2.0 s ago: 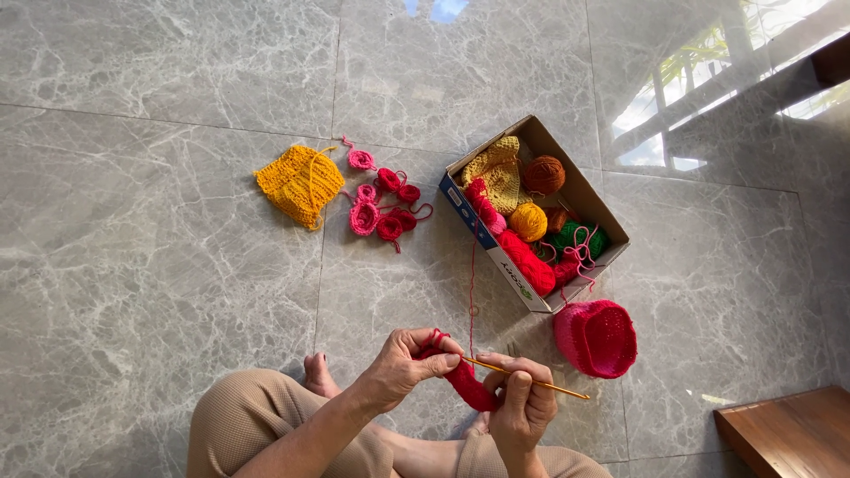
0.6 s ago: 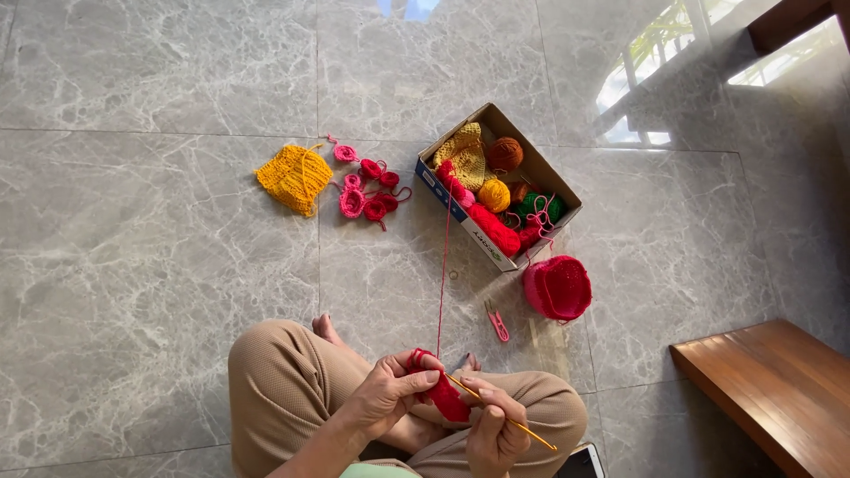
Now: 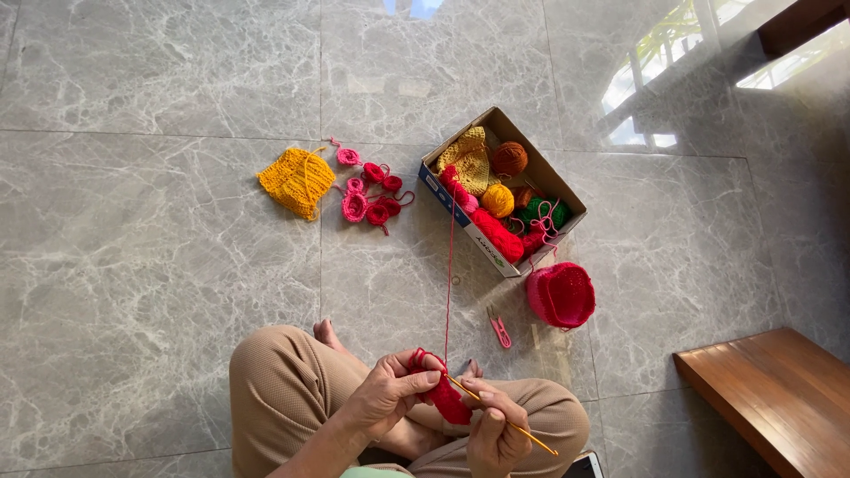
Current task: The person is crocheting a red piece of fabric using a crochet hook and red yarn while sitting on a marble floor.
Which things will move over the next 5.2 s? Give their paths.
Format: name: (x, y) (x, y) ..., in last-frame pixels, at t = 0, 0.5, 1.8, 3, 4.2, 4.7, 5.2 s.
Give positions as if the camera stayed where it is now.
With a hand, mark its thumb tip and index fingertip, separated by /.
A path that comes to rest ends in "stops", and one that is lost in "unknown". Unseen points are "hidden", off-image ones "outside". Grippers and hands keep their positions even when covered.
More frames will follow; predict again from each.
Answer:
gold crochet hook: (503, 416) (516, 413) (527, 403) (488, 420) (491, 417) (499, 445) (505, 443)
red crochet piece in progress: (446, 397) (449, 391) (429, 382) (437, 384) (451, 405) (444, 398) (437, 397)
left hand: (433, 377)/(437, 369) (433, 373)/(435, 365) (432, 381)/(436, 369) (434, 376)/(435, 365) (448, 397)/(447, 356) (439, 391)/(439, 364) (435, 391)/(436, 369)
right hand: (494, 410)/(484, 398) (512, 407)/(499, 399) (525, 400)/(498, 398) (471, 411)/(467, 397) (486, 416)/(477, 400) (490, 443)/(484, 423) (502, 442)/(491, 424)

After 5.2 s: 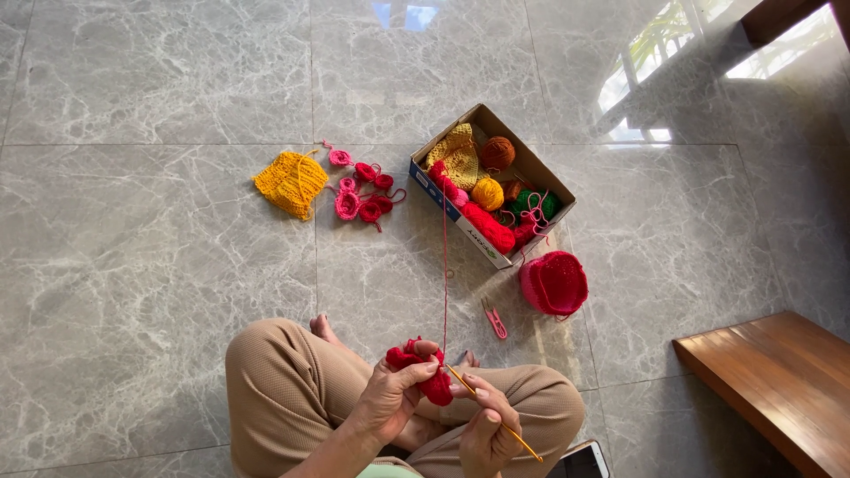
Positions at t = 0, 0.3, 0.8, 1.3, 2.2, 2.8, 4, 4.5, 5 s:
gold crochet hook: (494, 413) (495, 414) (495, 411) (493, 409) (482, 413) hidden (497, 388) (496, 390) (484, 378)
right hand: (491, 412)/(480, 396) (492, 416)/(479, 399) (491, 411)/(479, 395) (488, 409)/(474, 393) (475, 414)/(469, 396) (444, 387)/(441, 367) (503, 387)/(483, 380) (494, 387)/(478, 380) (475, 373)/(465, 363)

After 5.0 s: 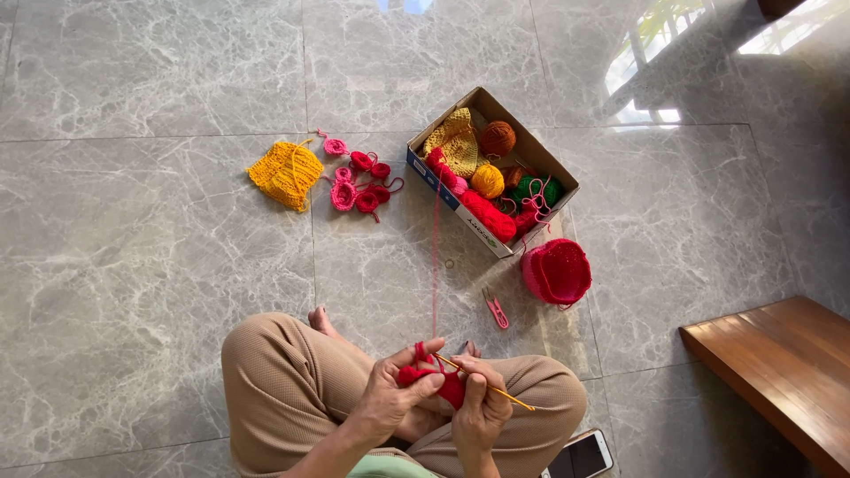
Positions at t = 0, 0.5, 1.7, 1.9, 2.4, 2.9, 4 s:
gold crochet hook: (483, 381) (482, 384) (515, 402) (503, 397) (506, 407) (486, 421) (477, 423)
red crochet piece in progress: (440, 384) (439, 389) (456, 406) (478, 420) (476, 433) (442, 392) (437, 386)
left hand: (437, 383)/(441, 341) (422, 387)/(383, 304) (413, 355)/(413, 298) (433, 388)/(427, 288) (407, 372)/(411, 365) (448, 406)/(437, 325) (431, 392)/(428, 336)
right hand: (474, 376)/(464, 366) (482, 384)/(466, 374) (515, 398)/(496, 394) (514, 391)/(495, 393) (519, 401)/(497, 403) (468, 406)/(469, 391) (458, 404)/(457, 395)

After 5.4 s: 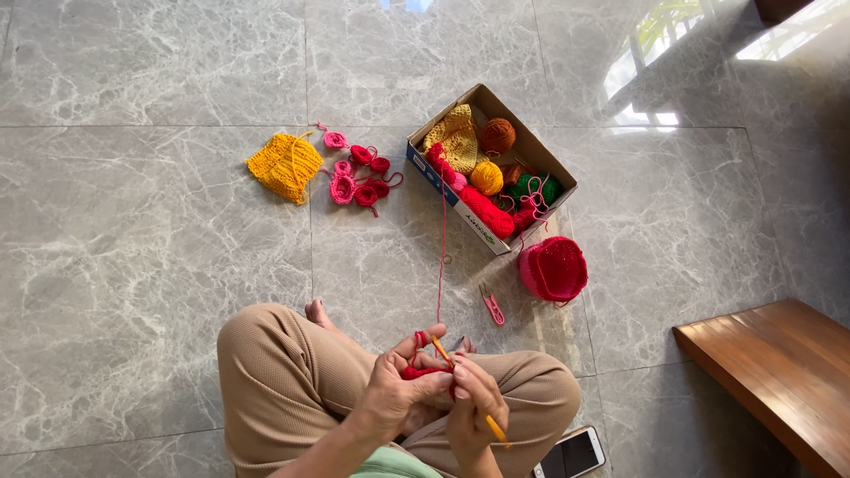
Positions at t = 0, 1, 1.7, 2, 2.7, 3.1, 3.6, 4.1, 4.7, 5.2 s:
gold crochet hook: (470, 392) (482, 395) (498, 405) (496, 401) (488, 386) (499, 383) (459, 395) (499, 399) (485, 400) (471, 408)
red crochet piece in progress: (430, 376) (442, 396) (425, 397) (430, 403) (440, 391) (437, 393) (431, 367) (439, 397) (441, 398) (433, 391)
left hand: (442, 379)/(442, 330) (455, 402)/(423, 318) (412, 395)/(426, 320) (422, 392)/(425, 318) (429, 377)/(437, 330) (420, 377)/(428, 331) (427, 376)/(431, 327) (423, 379)/(426, 336) (437, 400)/(434, 335) (438, 395)/(432, 327)
right hand: (460, 383)/(457, 374) (477, 393)/(462, 382) (504, 409)/(485, 399) (509, 408)/(486, 399) (496, 389)/(479, 373) (509, 383)/(489, 380) (450, 387)/(447, 375) (504, 401)/(484, 391) (487, 403)/(470, 387) (455, 397)/(450, 381)

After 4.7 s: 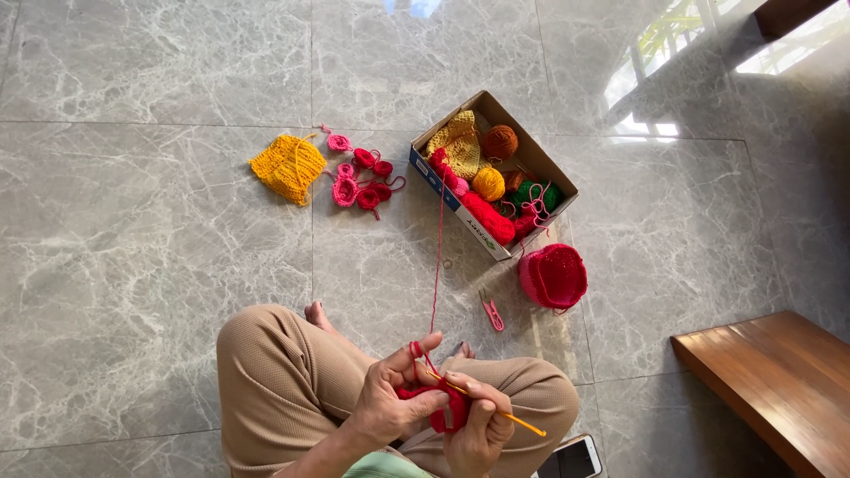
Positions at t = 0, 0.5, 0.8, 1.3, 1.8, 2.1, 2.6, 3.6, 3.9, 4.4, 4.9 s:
gold crochet hook: (487, 404) (473, 411) (475, 401) (496, 395) (478, 402) (467, 402) (497, 403) (482, 382) (476, 404) (484, 393) (481, 387)
left hand: (440, 403)/(437, 338) (441, 398)/(435, 329) (435, 399)/(440, 334) (422, 391)/(409, 377) (448, 389)/(414, 308) (443, 395)/(447, 383) (424, 389)/(419, 311) (447, 393)/(436, 336) (437, 393)/(425, 321) (429, 396)/(421, 316) (427, 396)/(430, 324)
right hand: (489, 406)/(473, 390) (457, 400)/(453, 384) (469, 400)/(459, 386) (510, 397)/(489, 393) (472, 401)/(461, 388) (456, 387)/(455, 372) (500, 404)/(483, 395) (469, 376)/(459, 364) (458, 388)/(454, 372) (484, 390)/(468, 376) (490, 387)/(469, 377)

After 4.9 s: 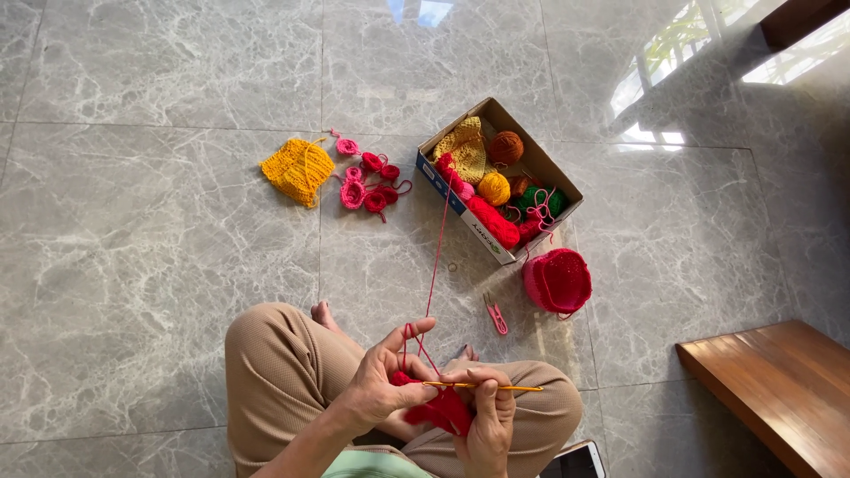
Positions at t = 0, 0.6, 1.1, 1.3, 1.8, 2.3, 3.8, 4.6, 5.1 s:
gold crochet hook: (483, 386) (478, 376) (499, 394) (477, 424) (503, 434) (519, 418) (486, 288) (481, 294) (466, 295)
red crochet piece in progress: (440, 405) (442, 402) (440, 400) (437, 382) (447, 403) (458, 424) (442, 297) (436, 304) (438, 303)
left hand: (430, 394)/(433, 323) (427, 394)/(431, 328) (426, 390)/(428, 330) (430, 382)/(422, 324) (432, 394)/(435, 336) (446, 404)/(450, 359) (428, 283)/(427, 241) (414, 287)/(425, 251) (439, 302)/(434, 259)
right hand: (492, 386)/(471, 376) (492, 374)/(472, 365) (503, 391)/(485, 390) (456, 406)/(457, 395) (484, 416)/(478, 407) (526, 422)/(503, 409) (488, 286)/(476, 287) (477, 291)/(468, 288) (460, 295)/(450, 285)

